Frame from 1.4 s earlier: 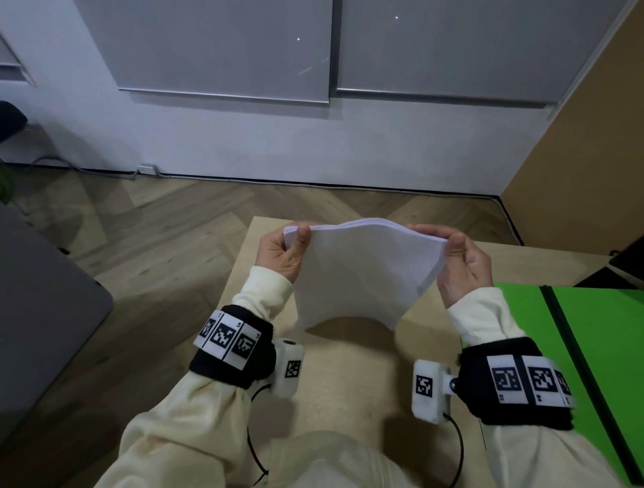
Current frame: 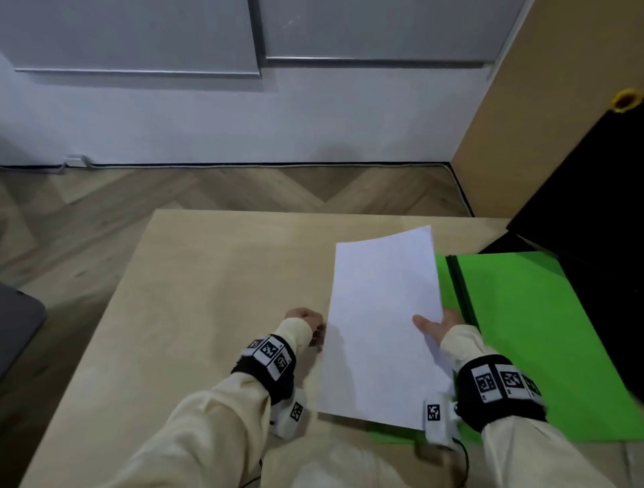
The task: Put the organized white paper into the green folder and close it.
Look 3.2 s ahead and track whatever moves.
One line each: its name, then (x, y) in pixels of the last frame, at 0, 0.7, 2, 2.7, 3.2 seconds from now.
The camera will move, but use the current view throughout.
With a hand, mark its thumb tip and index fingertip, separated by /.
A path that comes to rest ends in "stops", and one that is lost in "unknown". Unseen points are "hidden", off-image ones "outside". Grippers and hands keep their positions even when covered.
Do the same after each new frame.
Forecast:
stack of white paper: (383, 327) (513, 355) (404, 331) (474, 348) hidden
green folder: (498, 337) (435, 348) (354, 331) (409, 322) (395, 329)
left hand: (318, 320)/(323, 324) (410, 338)/(358, 329) (301, 289)/(296, 279) (429, 316)/(440, 308) (356, 357)/(337, 346)
right hand: (416, 316)/(431, 314) (555, 347)/(575, 345) (445, 309)/(460, 300) (436, 308)/(430, 302) (480, 354)/(474, 348)

